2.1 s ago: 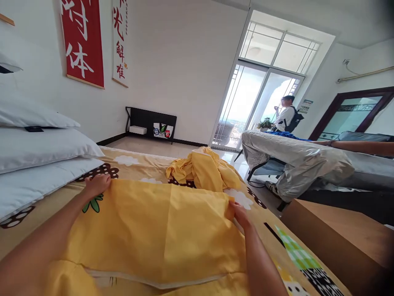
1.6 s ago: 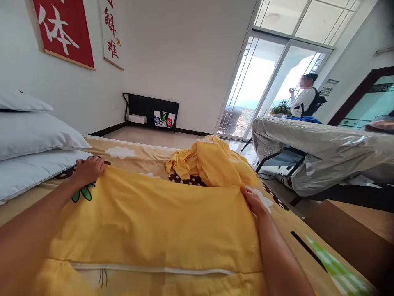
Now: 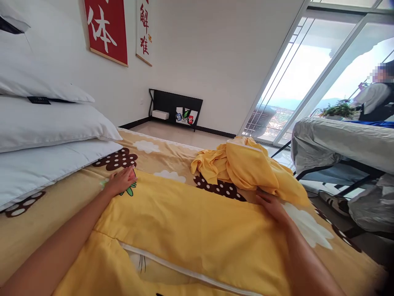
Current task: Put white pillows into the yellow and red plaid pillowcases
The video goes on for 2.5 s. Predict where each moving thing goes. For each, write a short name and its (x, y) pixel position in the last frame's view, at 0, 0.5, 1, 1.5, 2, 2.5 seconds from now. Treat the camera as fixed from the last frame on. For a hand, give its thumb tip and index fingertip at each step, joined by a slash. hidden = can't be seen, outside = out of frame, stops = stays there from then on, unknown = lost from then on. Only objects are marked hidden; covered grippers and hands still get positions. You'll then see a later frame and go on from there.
yellow pillowcase with carrot print: (185, 255) (195, 260) (193, 263) (193, 277) outside hidden
left hand: (135, 175)/(133, 167) (131, 167)/(131, 169) (173, 194)/(176, 181) (110, 197)/(115, 185) unknown
right hand: (259, 195)/(258, 194) (281, 209)/(282, 215) (220, 203)/(220, 192) (297, 268)/(287, 248) unknown

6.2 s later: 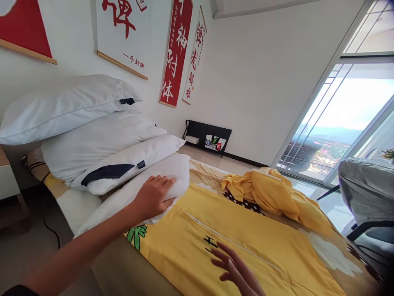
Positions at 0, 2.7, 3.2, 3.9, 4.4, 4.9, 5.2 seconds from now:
white pillow with navy trim: (139, 197) outside outside outside outside outside outside
left hand: (174, 197)/(176, 183) (225, 168)/(217, 163) (273, 204)/(253, 191) (223, 214)/(220, 201) (227, 199)/(222, 201) (243, 205)/(239, 203) (247, 212)/(243, 207)

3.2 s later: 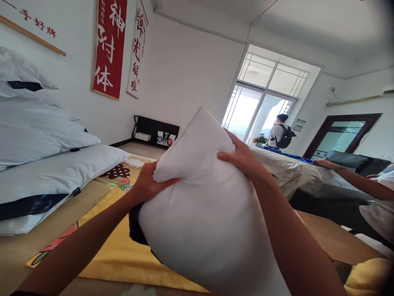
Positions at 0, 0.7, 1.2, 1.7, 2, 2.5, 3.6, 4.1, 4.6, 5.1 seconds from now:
yellow pillowcase with carrot print: (117, 243) (117, 243) (117, 243) (117, 243) (117, 243) (117, 243) (164, 234) (159, 235) (135, 236) (124, 238)
white pillow with navy trim: (212, 218) (216, 228) (253, 245) (257, 242) (263, 241) (255, 234) hidden (220, 221) (234, 238) (223, 230)
left hand: (178, 177)/(171, 172) (151, 196)/(152, 187) (157, 183)/(156, 186) (167, 184)/(168, 184) (170, 188)/(169, 186) (181, 188)/(175, 190) (160, 234)/(162, 224) (153, 228)/(153, 233) (147, 221)/(151, 218) (158, 189)/(162, 191)
right hand: (217, 155)/(224, 132) (207, 153)/(208, 155) (174, 211)/(162, 192) (157, 215)/(175, 192) (162, 208)/(178, 187) (183, 198)/(185, 190) unknown

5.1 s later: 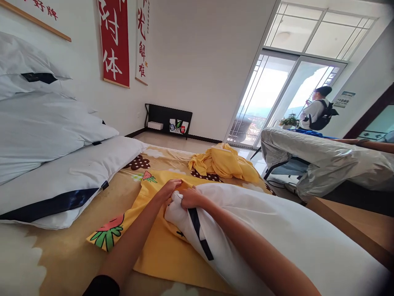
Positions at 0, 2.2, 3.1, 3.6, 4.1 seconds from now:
yellow pillowcase with carrot print: (157, 234) hidden (184, 244) (186, 251) (200, 232)
white pillow with navy trim: (271, 234) (282, 219) (294, 241) (292, 226) (298, 227)
right hand: (185, 206)/(179, 201) (197, 186)/(192, 186) (191, 222)/(189, 213) (225, 209)/(207, 203) (217, 216)/(209, 219)

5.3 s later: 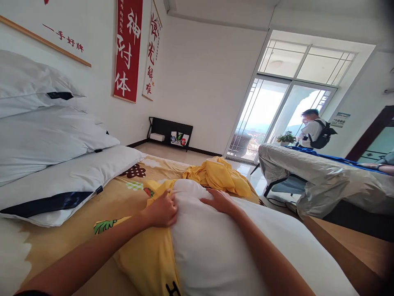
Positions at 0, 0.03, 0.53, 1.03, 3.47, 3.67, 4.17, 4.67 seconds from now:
yellow pillowcase with carrot print: (148, 243) (145, 246) (143, 243) (162, 198) (168, 201) (172, 199) (174, 198) (177, 191)
white pillow with navy trim: (246, 247) (247, 247) (260, 259) (265, 262) (235, 229) (238, 231) (246, 229) (247, 233)
left hand: (176, 215)/(171, 215) (175, 209)/(172, 208) (172, 173)/(174, 174) (210, 195)/(209, 197) (139, 185)/(140, 186) (140, 178)/(144, 185) (129, 177)/(134, 187) (124, 179)/(124, 187)
right hand: (201, 200)/(204, 190) (201, 200)/(205, 190) (200, 210)/(201, 196) (201, 203)/(197, 195) (173, 157)/(190, 163) (189, 158)/(203, 167) (200, 166)/(210, 177) (215, 164)/(225, 176)

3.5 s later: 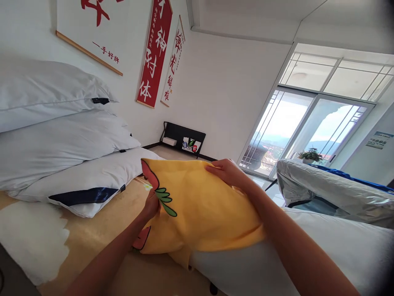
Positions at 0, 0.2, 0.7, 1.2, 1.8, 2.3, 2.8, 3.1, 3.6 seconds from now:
yellow pillowcase with carrot print: (197, 210) (200, 208) (202, 207) (206, 200) (207, 213) (204, 212) (204, 211) (202, 209) (205, 210)
white pillow with navy trim: (277, 251) (279, 254) (286, 253) (285, 257) (297, 258) (294, 259) (294, 256) (286, 256) (286, 255)
left hand: (167, 190)/(167, 191) (169, 182)/(170, 189) (160, 181)/(162, 190) (156, 182)/(155, 190) (191, 194)/(193, 164) (185, 176)/(182, 175) (181, 171)/(177, 169) (156, 159)/(156, 164) (193, 207)/(189, 203)
right hand: (205, 167)/(220, 174) (219, 169)/(233, 179) (231, 178)/(239, 191) (247, 178)/(254, 192) (236, 186)/(251, 198) (234, 186)/(247, 199) (236, 190)/(250, 203) (235, 189)/(249, 201) (233, 193)/(244, 204)

